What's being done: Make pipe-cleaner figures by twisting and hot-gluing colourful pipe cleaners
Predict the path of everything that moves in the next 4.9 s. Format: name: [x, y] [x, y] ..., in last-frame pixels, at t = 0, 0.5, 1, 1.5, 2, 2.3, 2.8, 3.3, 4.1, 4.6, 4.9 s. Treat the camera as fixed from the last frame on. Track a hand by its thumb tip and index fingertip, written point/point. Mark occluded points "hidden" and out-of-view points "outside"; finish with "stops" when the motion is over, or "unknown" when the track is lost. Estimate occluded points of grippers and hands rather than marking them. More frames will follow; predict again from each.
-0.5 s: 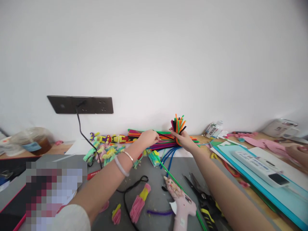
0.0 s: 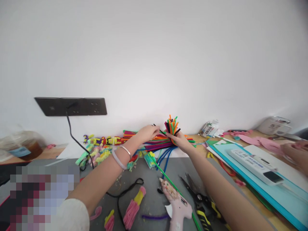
long pink pipe cleaner: hidden [134, 75] [168, 182] [188, 200] [131, 150] outside [171, 205] [160, 199] [174, 192] outside outside
bundle of orange and green pipe cleaners: [172, 128] [169, 141] [171, 146] stops
left hand: [159, 136]/[159, 132] [100, 100]/[101, 105] [108, 200]/[107, 213] [105, 221]/outside [110, 201]/[109, 211] [126, 225]/outside outside outside outside [105, 227]/outside outside
right hand: [165, 133]/[163, 129] [155, 141]/[154, 136] [175, 174]/[166, 191] [199, 218]/[192, 206] outside/[218, 211] outside/[152, 221] outside outside outside outside outside

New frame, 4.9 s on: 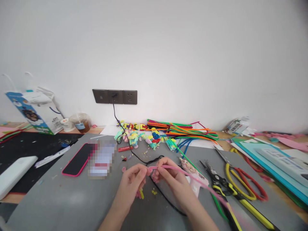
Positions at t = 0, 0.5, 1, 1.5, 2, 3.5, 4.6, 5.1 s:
long pink pipe cleaner: [192, 177] [173, 140] [187, 199] [188, 147] [176, 204] [200, 168] [180, 145] [189, 148]
black and yellow pliers: [220, 186] [220, 186] [220, 186] [220, 186] [220, 186] [220, 186] [254, 200] hidden
left hand: [148, 168]/[149, 178] [159, 198]/[155, 202] [147, 168]/[148, 174] [158, 188]/[155, 195] [149, 169]/[150, 179] [160, 185]/[155, 193] [151, 164]/[149, 172] [154, 169]/[154, 180]
right hand: [156, 168]/[156, 173] [153, 188]/[156, 190] [153, 171]/[153, 176] [151, 183]/[155, 187] [151, 175]/[152, 182] [156, 182]/[157, 183] [255, 222]/[258, 210] unknown

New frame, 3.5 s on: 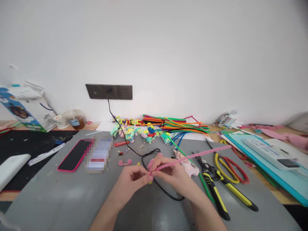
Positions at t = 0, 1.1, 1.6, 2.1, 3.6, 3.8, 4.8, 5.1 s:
long pink pipe cleaner: [190, 157] [174, 138] [182, 139] [177, 137] hidden hidden hidden hidden
small pink pipe-cleaner coil: hidden hidden hidden hidden [143, 153] [147, 162] [153, 178] [153, 180]
black and yellow pliers: [211, 175] [238, 183] hidden hidden [198, 154] stops
left hand: [154, 174]/[150, 182] [146, 156]/[144, 164] [149, 160]/[149, 171] [148, 161]/[145, 171] [146, 150]/[143, 152] [154, 161]/[145, 157] [156, 176]/[151, 184] [156, 177]/[153, 186]
right hand: [151, 171]/[151, 173] [237, 202]/[241, 192] unknown

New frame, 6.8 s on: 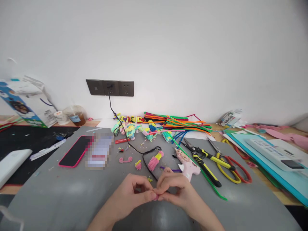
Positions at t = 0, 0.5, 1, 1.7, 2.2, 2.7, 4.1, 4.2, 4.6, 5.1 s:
pink and yellow pipe-cleaner figure: [155, 160] [155, 160] [155, 160] [153, 150] [149, 152] [152, 156] [148, 154] stops
pink hot glue gun: [189, 166] [189, 166] [189, 166] [189, 166] [189, 166] [189, 166] [197, 162] [194, 164] [182, 166] [181, 166]
small pink pipe-cleaner coil: [156, 196] [156, 190] [154, 178] [172, 162] [158, 158] [158, 159] [155, 166] stops
left hand: [160, 193]/[154, 200] [158, 187]/[154, 198] [156, 175]/[156, 184] [155, 156]/[153, 158] [157, 160]/[145, 160] [157, 164]/[153, 159] [149, 159]/[149, 152] [149, 158]/[148, 152] stops
right hand: [157, 200]/[155, 199] [154, 191]/[156, 194] [154, 178]/[150, 175] [171, 161]/[172, 165] [160, 151]/[155, 149] [160, 157]/[158, 154] [197, 177]/[193, 192] [196, 174]/[182, 182] [181, 174]/[174, 185] [180, 174]/[173, 186]

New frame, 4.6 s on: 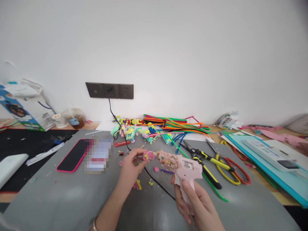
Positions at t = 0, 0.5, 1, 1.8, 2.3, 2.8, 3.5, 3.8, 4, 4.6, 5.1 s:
small pink pipe-cleaner coil: [156, 169] [156, 169] [156, 169] [156, 169] [156, 169] [156, 159] [154, 146] stops
right hand: [183, 177]/[175, 188] [181, 177]/[175, 190] [187, 178]/[178, 187] [185, 179]/[182, 181] [160, 168]/[159, 171] [158, 158]/[157, 162] [156, 143]/[158, 148] [156, 143]/[157, 149] [156, 143]/[157, 149] [154, 144]/[155, 151] [155, 143]/[157, 148]

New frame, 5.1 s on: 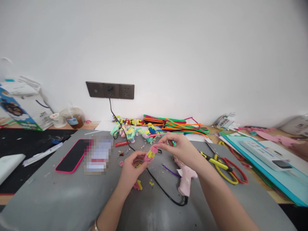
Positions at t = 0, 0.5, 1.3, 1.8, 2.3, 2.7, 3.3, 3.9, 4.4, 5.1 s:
pink and yellow pipe-cleaner figure: [151, 154] [151, 155] [151, 152] [156, 157] [158, 156] [160, 158] [157, 160] stops
small pink pipe-cleaner coil: [155, 147] [155, 148] [155, 144] [160, 151] [162, 150] [163, 154] stops
bundle of orange and green pipe cleaners: [186, 126] [186, 126] [186, 126] [186, 126] [186, 126] [186, 126] [186, 126] [184, 121] [182, 120] [181, 118]
bundle of red and multicolour pipe cleaners: [162, 120] [162, 120] [162, 120] [162, 120] [162, 120] [162, 120] [162, 120] [162, 120] [164, 120] [165, 111]
left hand: [151, 161]/[148, 157] [150, 162]/[149, 158] [150, 159]/[146, 155] [157, 158]/[150, 163] [159, 158]/[151, 162] [159, 159]/[153, 163] [146, 157]/[145, 159] [154, 125]/[151, 128] [159, 122]/[158, 118] [156, 97]/[156, 104]
right hand: [157, 143]/[158, 148] [157, 144]/[160, 150] [205, 154]/[205, 162] [203, 179]/[198, 187] [200, 180]/[197, 187] [200, 182]/[198, 191] [215, 167]/[220, 186] [174, 122]/[173, 119] [172, 119]/[171, 116] [169, 116]/[168, 114]

